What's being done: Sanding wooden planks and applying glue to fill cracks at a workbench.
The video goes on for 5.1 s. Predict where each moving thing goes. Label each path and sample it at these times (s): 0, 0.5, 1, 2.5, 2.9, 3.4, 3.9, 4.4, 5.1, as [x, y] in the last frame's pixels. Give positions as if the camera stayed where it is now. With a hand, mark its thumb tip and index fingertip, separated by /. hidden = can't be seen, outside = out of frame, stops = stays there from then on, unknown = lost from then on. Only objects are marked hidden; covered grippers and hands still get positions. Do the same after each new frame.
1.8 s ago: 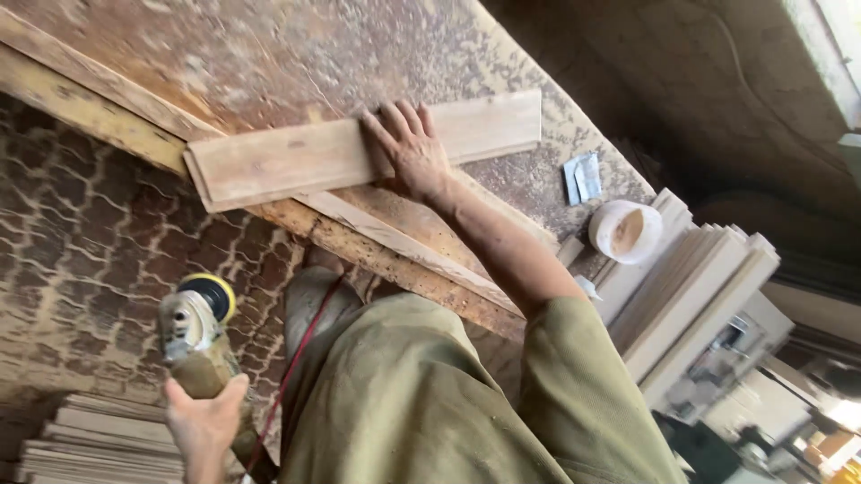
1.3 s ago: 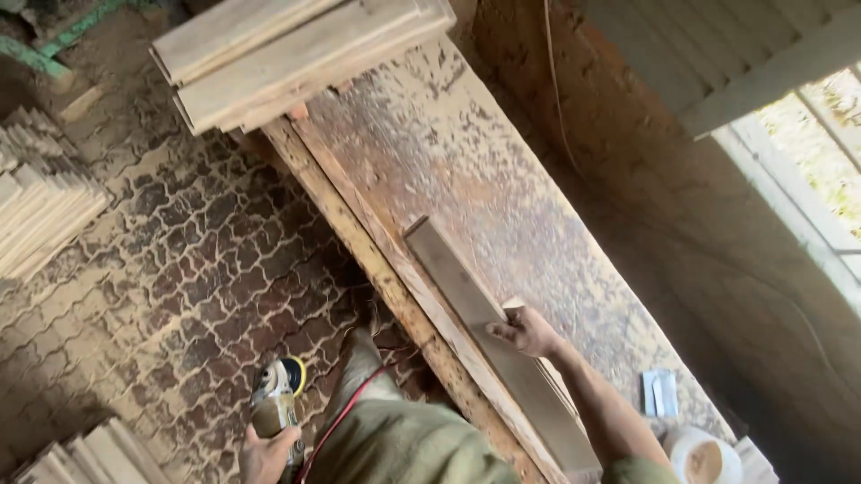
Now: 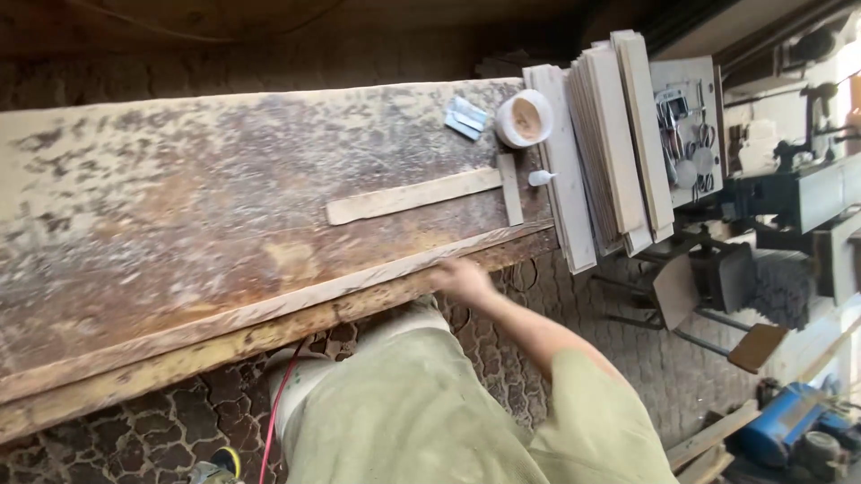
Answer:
electric disc sander with yellow pad: hidden hidden [294, 443] outside outside outside [49, 353] hidden hidden
pale wooden plank with small knots: [560, 164] [514, 160] [517, 147] [313, 261] stops
small white glue bottle: [541, 177] [541, 177] [541, 177] [541, 177] [541, 177] [541, 177] [541, 177] [541, 177] [420, 277]
right hand: [432, 284]/[437, 269] [528, 236]/[555, 205] [544, 229]/[554, 195] [404, 257]/[394, 229] outside/[83, 480] outside [382, 351]/[383, 334] [505, 240]/[518, 230] [425, 287]/[419, 266]

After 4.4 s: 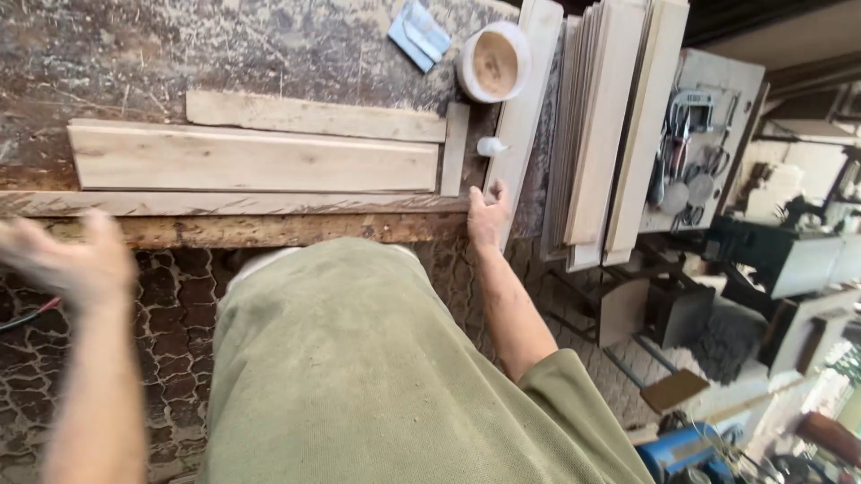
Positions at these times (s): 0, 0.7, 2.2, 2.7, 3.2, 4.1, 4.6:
small white glue bottle: [490, 147] [371, 214] [270, 262] [298, 223] [306, 210] [304, 210] [256, 251]
folded light blue sandpaper: [420, 35] [420, 35] [420, 35] [420, 35] [420, 35] [420, 35] [355, 15]
left hand: [76, 214]/outside [357, 244]/[341, 223] [238, 260]/[240, 277] [262, 221]/[269, 231] [275, 212]/[279, 227] [277, 211]/[280, 226] [234, 247]/[238, 267]
right hand: [475, 190]/[497, 182] [356, 228]/[357, 201] [247, 196]/[228, 172] [318, 233]/[298, 179] [350, 228]/[327, 173] [349, 226]/[325, 172] [317, 59]/[314, 16]

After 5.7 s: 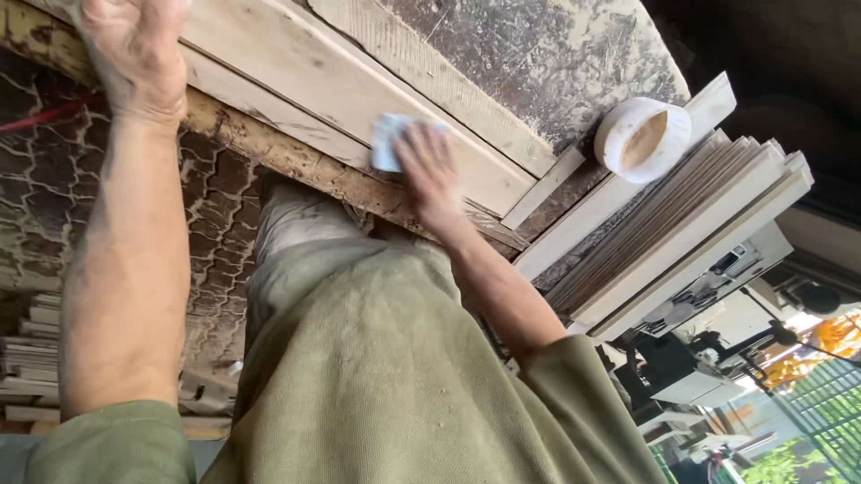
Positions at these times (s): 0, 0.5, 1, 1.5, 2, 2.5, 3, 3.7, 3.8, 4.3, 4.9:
small white glue bottle: hidden outside [209, 31] [289, 181] [312, 162] [211, 67] [208, 23] [326, 142] [339, 161] [359, 172] [363, 174]
folded light blue sandpaper: [404, 142] [298, 123] [501, 273] [501, 273] [501, 273] [477, 230] [360, 148] [488, 194] stops
right hand: [410, 169]/[398, 139] [309, 151]/[281, 120] [509, 248]/[541, 223] [686, 174]/[679, 169] [425, 165]/[426, 161] [471, 226]/[473, 205] [355, 156]/[340, 121] [445, 200]/[455, 173] [454, 202]/[464, 175] stops

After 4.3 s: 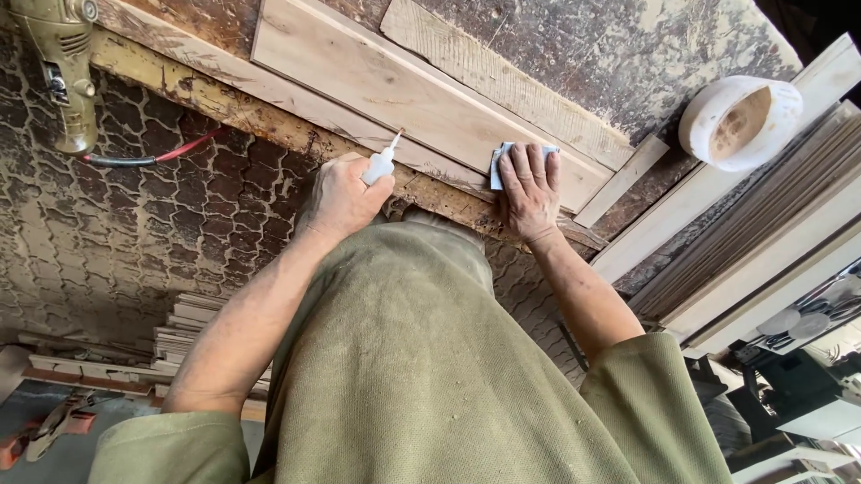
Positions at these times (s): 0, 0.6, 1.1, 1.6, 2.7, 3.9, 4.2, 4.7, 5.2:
small white glue bottle: [379, 165] [384, 167] [343, 132] [243, 33] [319, 97] [359, 104] [353, 102] [330, 103] [275, 94]
folded light blue sandpaper: [522, 167] [516, 165] [515, 164] [367, 112] [535, 171] [544, 168] stops
left hand: [391, 179]/[369, 189] [391, 179]/[375, 191] [351, 144]/[339, 154] [254, 16]/[246, 52] [324, 110]/[315, 118] [363, 115]/[353, 128] [358, 107]/[350, 122] [340, 115]/[329, 129] [286, 103]/[286, 118]
right hand: [492, 188]/[498, 155] [493, 186]/[497, 153] [495, 182]/[497, 151] [374, 133]/[367, 101] [511, 190]/[529, 157] [516, 189]/[541, 155] stops

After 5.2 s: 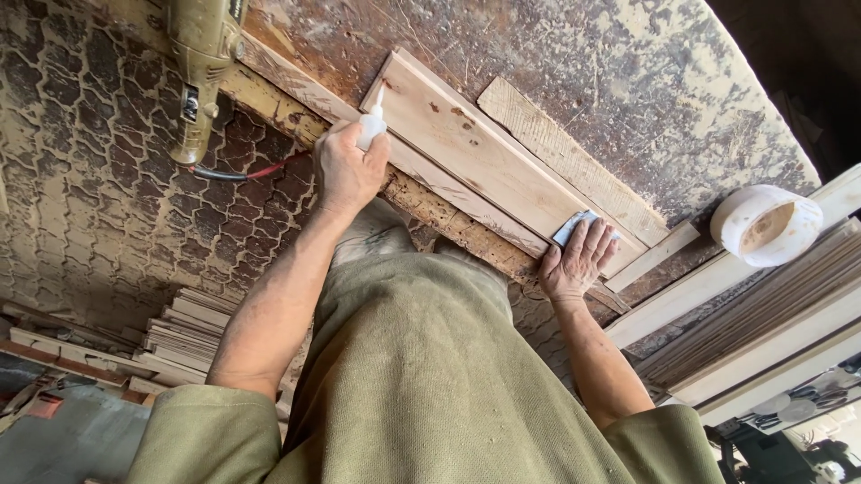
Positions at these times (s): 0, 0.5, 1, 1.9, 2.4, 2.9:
small white glue bottle: [370, 126] [386, 150] [412, 237] [347, 229] [321, 16] outside
folded light blue sandpaper: [581, 233] [579, 232] [575, 232] [575, 232] [541, 211] [451, 104]
left hand: [378, 136]/[372, 147] [400, 158]/[385, 167] [426, 254]/[415, 245] [359, 244]/[343, 240] [318, 39]/[313, 54] [336, 8]/[342, 2]
right hand: [550, 245]/[582, 219] [551, 246]/[583, 221] [766, 232]/[767, 228] [472, 169]/[470, 157] [483, 225]/[547, 207] [395, 152]/[440, 89]

